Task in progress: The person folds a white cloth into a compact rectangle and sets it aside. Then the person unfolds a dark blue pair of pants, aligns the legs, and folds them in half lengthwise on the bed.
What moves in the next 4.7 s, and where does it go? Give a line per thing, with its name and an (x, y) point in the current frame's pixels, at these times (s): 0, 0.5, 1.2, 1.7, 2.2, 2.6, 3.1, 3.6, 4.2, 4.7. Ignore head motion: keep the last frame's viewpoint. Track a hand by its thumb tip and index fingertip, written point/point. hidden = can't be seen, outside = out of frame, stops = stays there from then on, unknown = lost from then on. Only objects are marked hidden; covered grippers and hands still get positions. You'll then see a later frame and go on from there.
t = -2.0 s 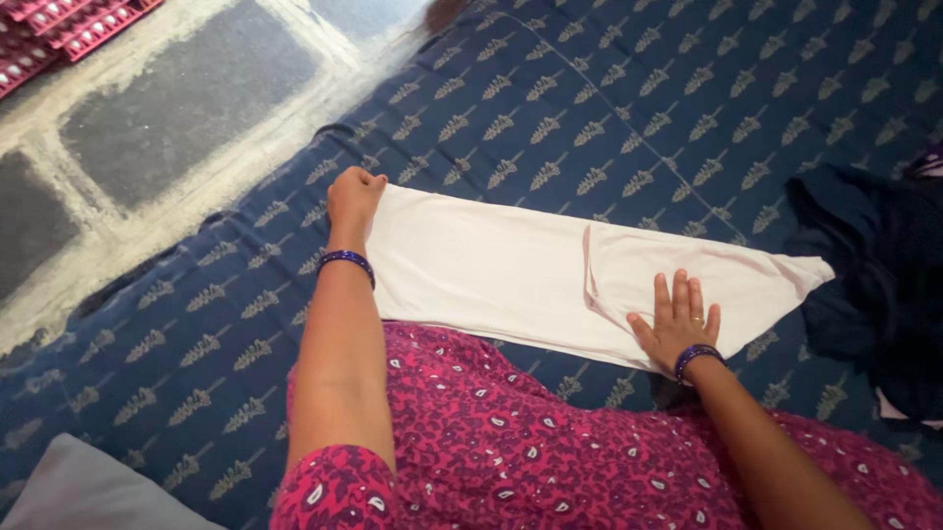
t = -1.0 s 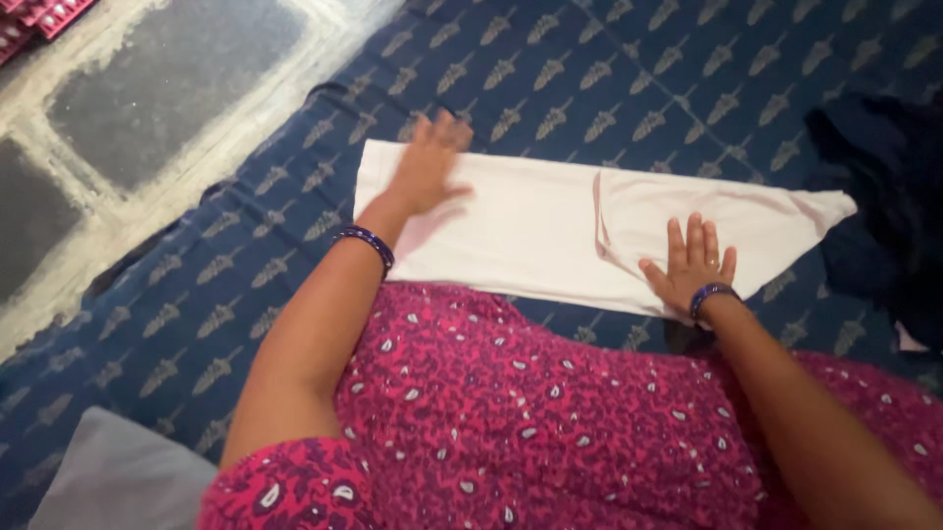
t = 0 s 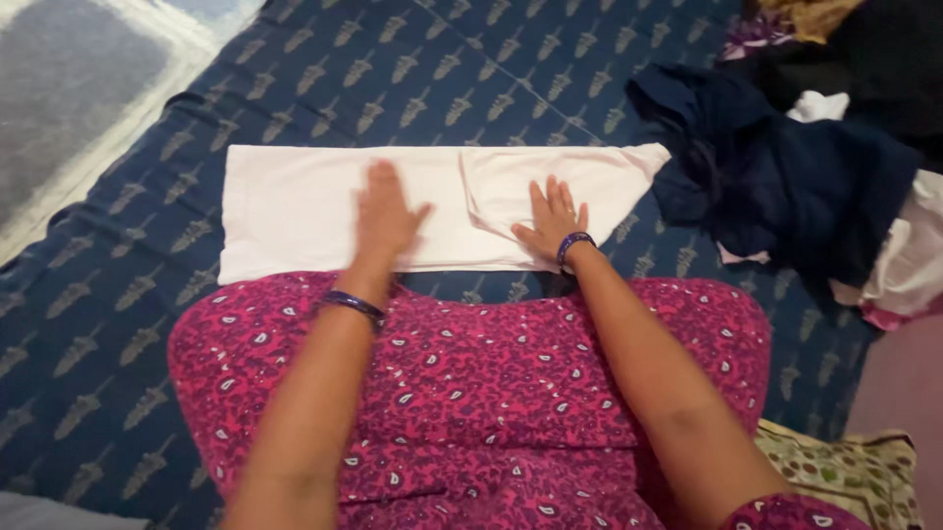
white cloth: (435, 209) (439, 211) (390, 204) (346, 203) (362, 203) (369, 213) (363, 211) (356, 209) stops
left hand: (431, 205)/(385, 158) (519, 255)/(490, 208) (535, 275)/(500, 212) (506, 278)/(488, 252) (327, 187)/(321, 202) (325, 192)/(316, 200) (298, 195)/(269, 169) (312, 203)/(280, 161) (322, 226)/(291, 181) (339, 239)/(281, 185)
right hand: (519, 229)/(537, 187) (626, 192)/(643, 189) (534, 142)/(542, 132) (345, 206)/(349, 173) (521, 200)/(518, 189) (512, 218)/(507, 209) (506, 220)/(503, 210) (461, 187)/(471, 170) (446, 192)/(465, 150) (439, 213)/(430, 163)

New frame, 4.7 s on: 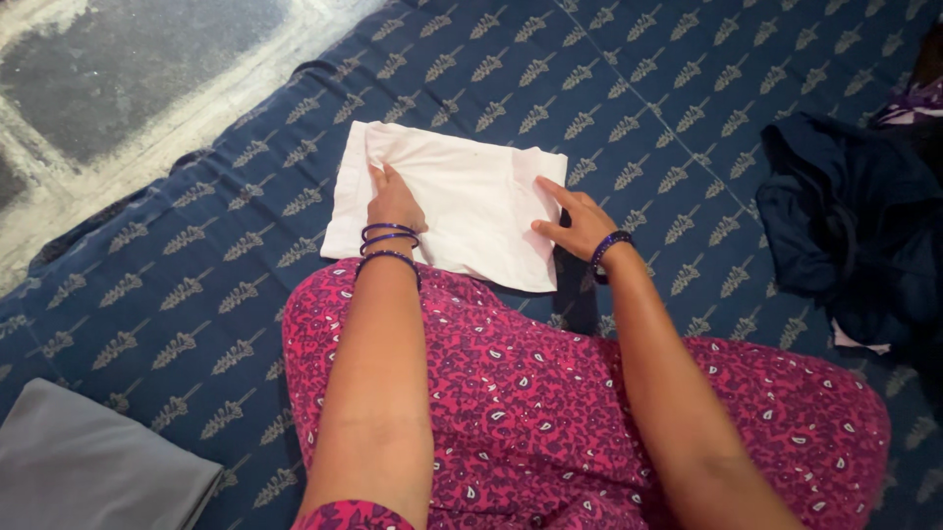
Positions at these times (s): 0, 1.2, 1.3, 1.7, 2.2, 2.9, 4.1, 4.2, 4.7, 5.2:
white cloth: (449, 206) (447, 204) (449, 204) (454, 203) (591, 211) (592, 225) stops
left hand: (423, 229)/(379, 164) (401, 191)/(378, 159) (399, 188)/(378, 159) (413, 217)/(384, 169) (521, 225)/(481, 160) (539, 233)/(538, 147) (701, 224)/(687, 188) (669, 212)/(657, 174) (611, 227)/(593, 187) (602, 245)/(575, 199)
right hand: (533, 226)/(535, 173) (548, 229)/(575, 188) (538, 233)/(559, 182) (550, 235)/(547, 172) (695, 256)/(697, 189) (538, 197)/(561, 158) (674, 223)/(709, 190) (674, 219)/(712, 191) (662, 218)/(709, 198) (667, 251)/(708, 232)

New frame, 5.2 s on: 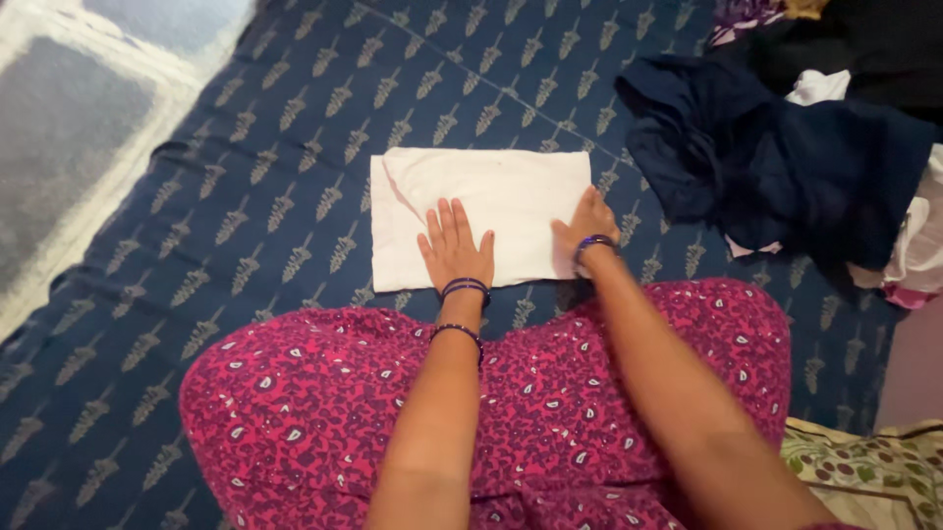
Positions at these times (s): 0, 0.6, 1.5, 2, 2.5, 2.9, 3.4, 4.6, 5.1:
white cloth: (480, 218) (473, 213) (703, 14) (528, 171) (498, 192) (498, 195) (490, 207) (496, 199) (496, 199)
left hand: (491, 232)/(452, 197) (531, 266)/(510, 251) (425, 208)/(434, 209) (344, 194)/(354, 198) (381, 210)/(351, 197) (386, 200)/(378, 210) (382, 205)/(379, 216) (479, 277)/(406, 197) (479, 279)/(407, 198)
right hand: (558, 219)/(589, 191) (558, 207)/(547, 205) outside (455, 240)/(450, 192) (416, 222)/(416, 207) (399, 226)/(398, 184) (534, 160)/(550, 121) (507, 182)/(531, 138) (465, 190)/(470, 147)

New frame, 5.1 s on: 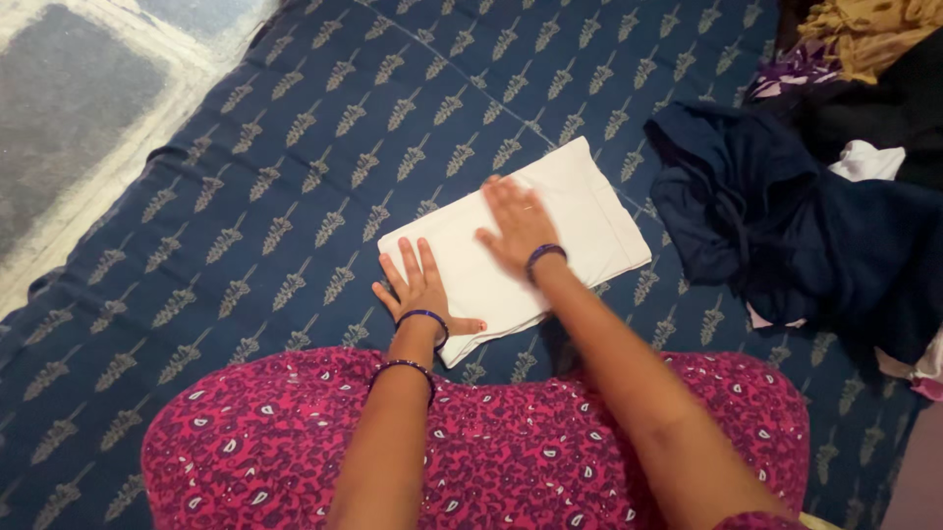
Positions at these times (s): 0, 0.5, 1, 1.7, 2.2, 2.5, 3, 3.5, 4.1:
white cloth: (514, 246) (514, 246) (514, 246) (524, 254) (688, 244) (667, 355) (626, 310) (573, 273) (502, 257)
left hand: (484, 336)/(415, 239) (484, 337)/(416, 239) (486, 333)/(417, 243) (455, 289)/(438, 244) (654, 345)/(742, 325) (601, 402)/(653, 406) (547, 329)/(548, 298) (494, 292)/(485, 225) (404, 265)/(397, 218)
right hand: (479, 232)/(488, 185) (571, 214)/(585, 169) (610, 240)/(624, 204) (586, 285)/(576, 269) (648, 266)/(593, 269) (717, 272)/(636, 240) (695, 260)/(626, 236) (663, 243)/(611, 220) (650, 212)/(606, 203)

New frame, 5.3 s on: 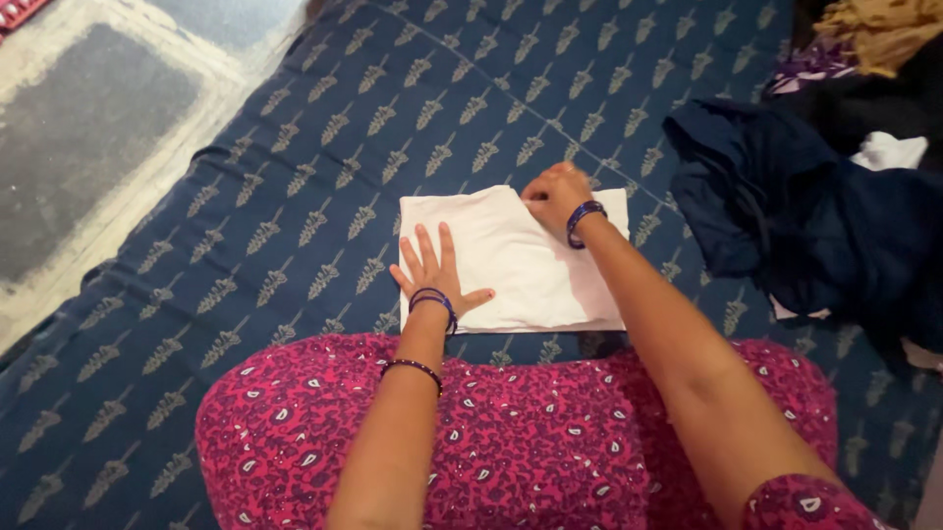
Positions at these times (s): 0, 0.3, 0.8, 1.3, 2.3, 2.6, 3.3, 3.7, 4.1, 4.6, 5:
left hand: (491, 301)/(440, 224) (479, 297)/(442, 228) (482, 287)/(442, 210) (493, 252)/(475, 206) (532, 177)/(505, 134) (524, 170)/(496, 126) (528, 169)/(501, 126) (523, 163)/(489, 122) (457, 333)/(463, 255) (449, 345)/(440, 259) (447, 349)/(436, 257)
right hand: (534, 202)/(528, 196) (510, 214)/(504, 193) (489, 245)/(518, 207) (556, 258)/(600, 231) (565, 258)/(617, 235) (548, 236)/(595, 204) (557, 253)/(605, 234) (564, 268)/(619, 255) (564, 275)/(618, 265) (484, 251)/(507, 213) (399, 242)/(408, 206)

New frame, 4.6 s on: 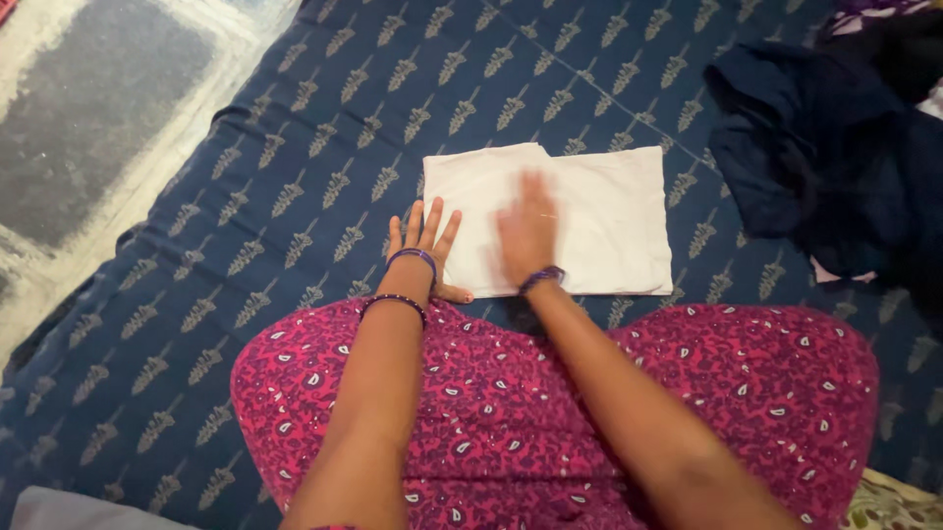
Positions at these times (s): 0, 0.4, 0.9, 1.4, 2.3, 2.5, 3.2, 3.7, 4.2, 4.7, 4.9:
left hand: (465, 307)/(454, 218) (463, 311)/(450, 216) (466, 309)/(455, 210) (468, 309)/(449, 210) (408, 212)/(366, 202) (444, 221)/(394, 207) (450, 243)/(413, 232) (438, 233)/(412, 220) (465, 225)/(424, 156) (464, 217)/(431, 160) (463, 221)/(430, 150)
right hand: (500, 209)/(524, 167) (411, 201)/(418, 162) (461, 202)/(483, 155) (571, 197)/(603, 153) (575, 202)/(607, 157) (578, 206)/(611, 162) (605, 278)/(654, 218) (585, 262)/(595, 216) stops

